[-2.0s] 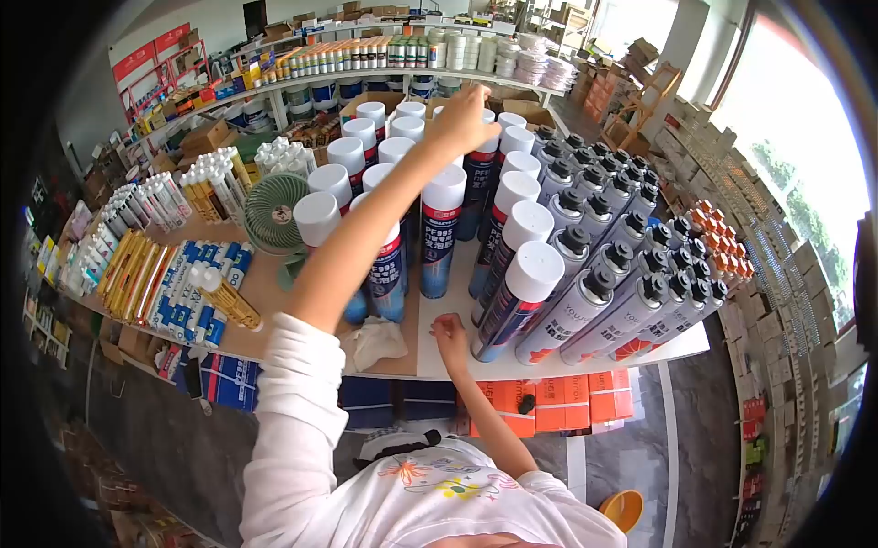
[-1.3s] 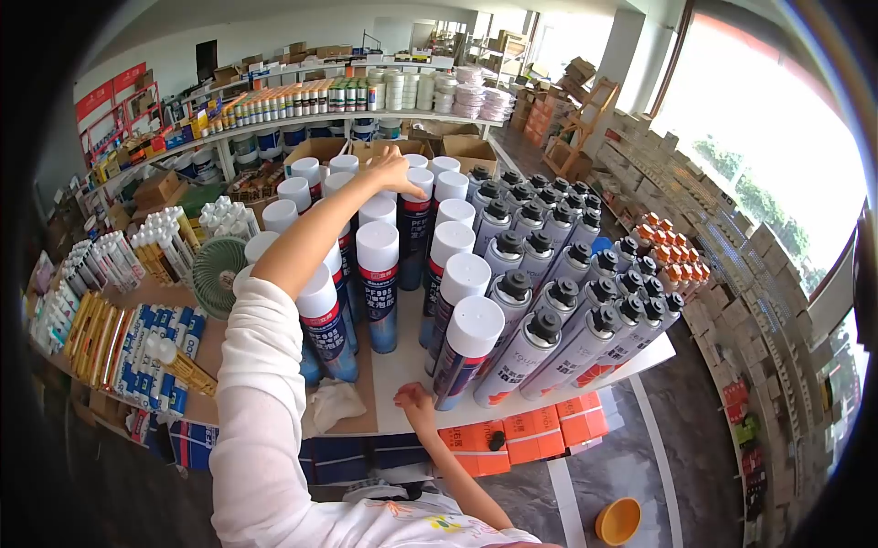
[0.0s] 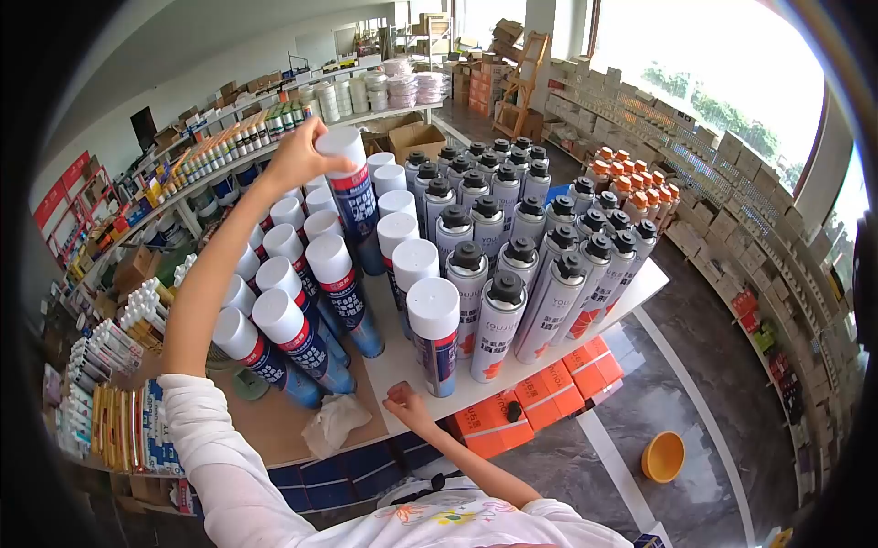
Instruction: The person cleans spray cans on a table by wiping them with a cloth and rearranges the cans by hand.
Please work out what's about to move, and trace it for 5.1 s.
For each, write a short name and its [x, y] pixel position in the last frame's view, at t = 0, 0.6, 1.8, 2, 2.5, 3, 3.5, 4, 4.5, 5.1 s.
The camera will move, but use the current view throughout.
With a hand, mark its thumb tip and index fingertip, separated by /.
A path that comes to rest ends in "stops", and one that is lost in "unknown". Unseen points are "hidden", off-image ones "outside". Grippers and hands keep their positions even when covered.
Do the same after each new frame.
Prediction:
blue spray can with white cap: [357, 200] [262, 277] [375, 366] [377, 362] [373, 363] [388, 372] [383, 367] stops
off-white cloth: [335, 423] [335, 423] [335, 423] [335, 423] [338, 416] [341, 415] [342, 416] [269, 348] [368, 320] [360, 308]
left hand: [351, 163]/[325, 142] [188, 98]/[215, 69] [358, 381]/[331, 331] [341, 405]/[329, 376] [345, 432]/[317, 409] [345, 432]/[321, 409] [344, 432]/[322, 413] [283, 371]/[243, 340] [370, 347]/[363, 305] [366, 334]/[354, 305]
right hand: [383, 402]/[390, 392] [392, 385]/[398, 374] [372, 399]/[398, 351] [367, 390]/[396, 339] [344, 372]/[375, 323] [353, 383]/[396, 342] unknown

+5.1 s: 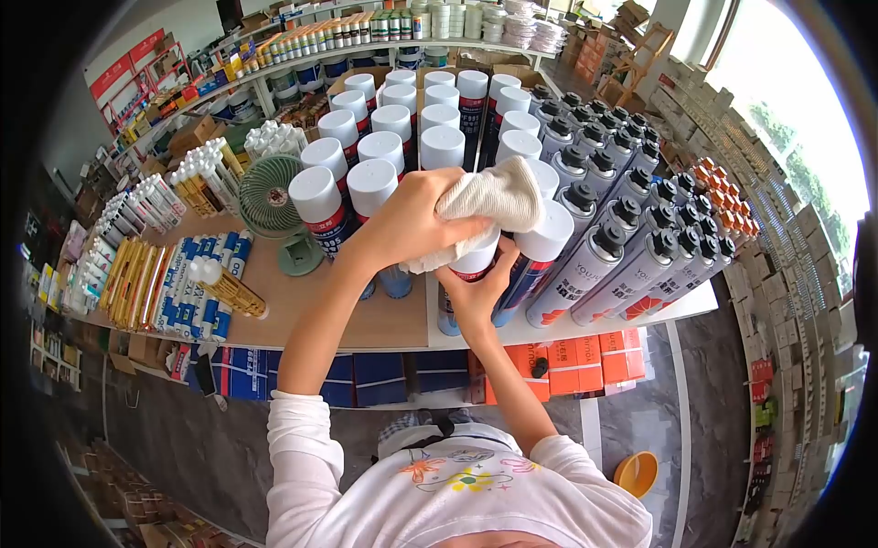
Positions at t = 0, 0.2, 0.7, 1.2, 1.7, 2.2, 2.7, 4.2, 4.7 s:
blue spray can with white cap: [468, 267] [467, 266] [468, 267] [464, 267] [454, 261] stops
off-white cloth: [487, 200] [501, 212] [521, 216] [480, 201] [481, 186] [467, 203] [435, 189] [323, 283] [396, 227]
left hand: [483, 229]/[475, 197] [486, 238]/[486, 201] [492, 241]/[502, 199] [465, 228]/[457, 188] [477, 208]/[467, 173] [455, 231]/[456, 183] [453, 211]/[442, 188] [330, 289]/[316, 277] [412, 229]/[408, 216]
right hand: [433, 259]/[492, 230] [431, 260]/[499, 223] [429, 262]/[490, 228] [428, 259]/[485, 234] [415, 253]/[473, 224] [414, 255]/[476, 217] [419, 251]/[472, 226] [416, 285]/[463, 244] [423, 291]/[459, 257]

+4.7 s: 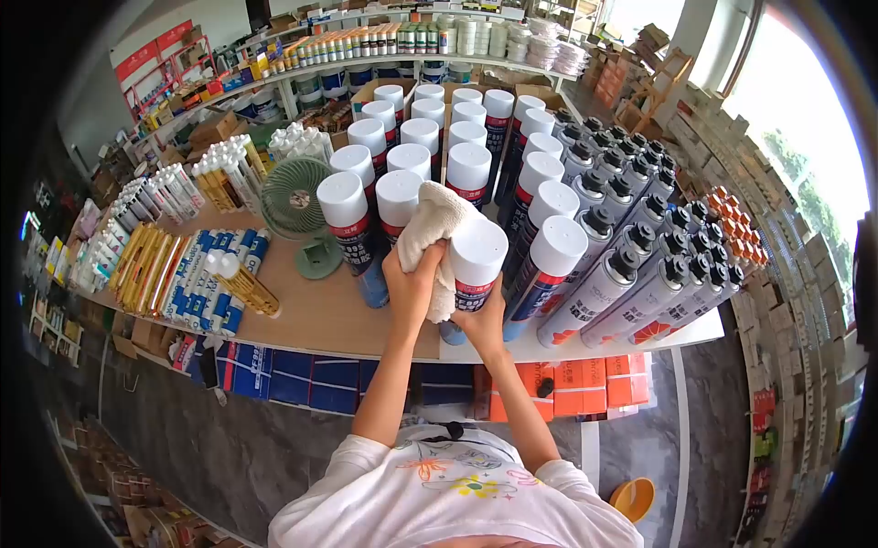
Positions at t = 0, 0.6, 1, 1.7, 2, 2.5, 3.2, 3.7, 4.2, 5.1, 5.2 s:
off-white cloth: [434, 236] [432, 257] [432, 250] [424, 275] [427, 269] [440, 255] [467, 311] [467, 305] [435, 239] [450, 282] [466, 292]
left hand: [437, 241]/[433, 228] [434, 262]/[434, 255] [435, 256]/[435, 246] [428, 281]/[429, 270] [431, 277]/[426, 260] [446, 274]/[428, 244] [472, 336]/[479, 318] [464, 326]/[462, 306] [427, 247]/[433, 237] [455, 308]/[441, 281] [470, 313]/[458, 294]
right hand: [440, 303]/[478, 272] [439, 321]/[474, 278] [440, 322]/[477, 280] [437, 322]/[474, 279] [442, 316]/[477, 278] [437, 316]/[477, 275] [455, 308]/[457, 288] [444, 311]/[467, 282] [443, 319]/[475, 276] [439, 303]/[480, 281] [437, 304]/[469, 284]

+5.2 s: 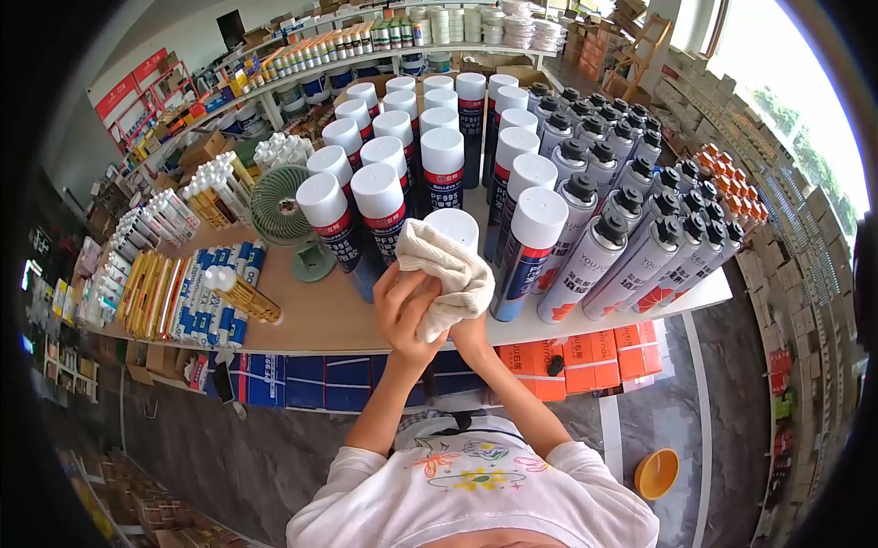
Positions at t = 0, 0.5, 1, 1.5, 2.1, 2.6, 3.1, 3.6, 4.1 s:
off-white cloth: [447, 274] [426, 256] [462, 234] [409, 227] [456, 282] [439, 260] [490, 246] [467, 211] [407, 244]
left hand: [455, 295]/[439, 277] [474, 285]/[483, 264] [473, 227]/[450, 218] [402, 236]/[414, 239] [460, 306]/[455, 291] [489, 279]/[490, 268] [485, 244]/[481, 240] [458, 215]/[453, 213] [416, 253]/[417, 236]

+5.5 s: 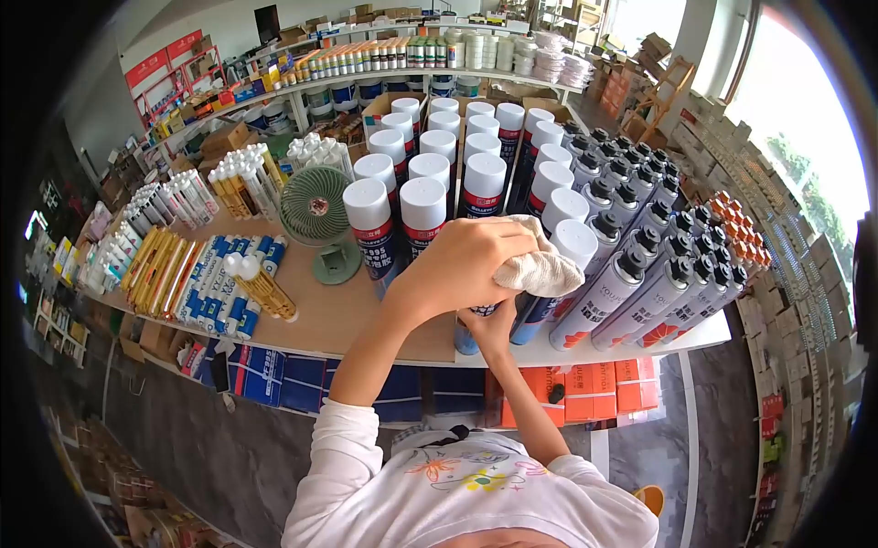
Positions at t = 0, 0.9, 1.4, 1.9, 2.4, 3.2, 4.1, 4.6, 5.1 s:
blue spray can with white cap: [480, 299] [489, 280] [490, 315] [491, 312] [487, 287] [484, 283] [480, 251] [479, 234] [479, 233]
off-white cloth: [538, 264] [462, 329] [381, 326] [377, 334] stops
left hand: [511, 283]/[531, 255] [448, 347]/[462, 325] [382, 342]/[382, 316] [439, 328]/[431, 288] [499, 318]/[474, 273] [474, 338]/[437, 296] [476, 307]/[455, 278] [477, 298]/[452, 268] [474, 297]/[450, 266]
right hand: [454, 303]/[495, 272] [459, 299]/[496, 281] [449, 336]/[490, 309] [444, 342]/[484, 310] [449, 320]/[485, 290] [463, 352]/[491, 325] [467, 315]/[484, 295] [474, 297]/[483, 281] [472, 297]/[482, 278]

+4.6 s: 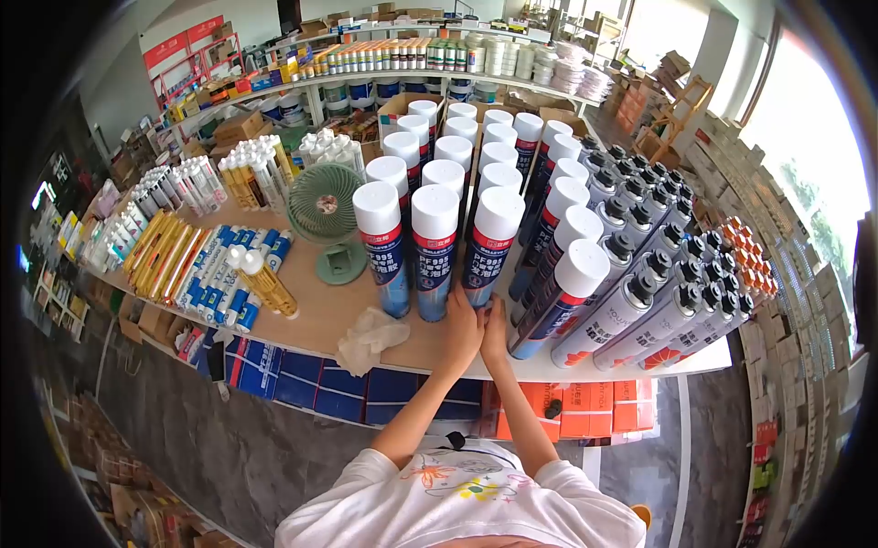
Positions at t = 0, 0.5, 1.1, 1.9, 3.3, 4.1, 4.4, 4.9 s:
left hand: [482, 310]/[459, 278] [478, 309]/[457, 276] [484, 254]/[485, 224] [513, 175]/[494, 143] [523, 184]/[494, 161] [527, 192]/[483, 143] [508, 235]/[501, 185] [516, 221]/[509, 166]
right hand: [479, 309]/[489, 293] [477, 308]/[489, 290] [467, 311]/[487, 293] [461, 320]/[482, 303] [463, 319]/[477, 307] [463, 322]/[477, 310] [464, 323]/[463, 317] [491, 316]/[476, 303]

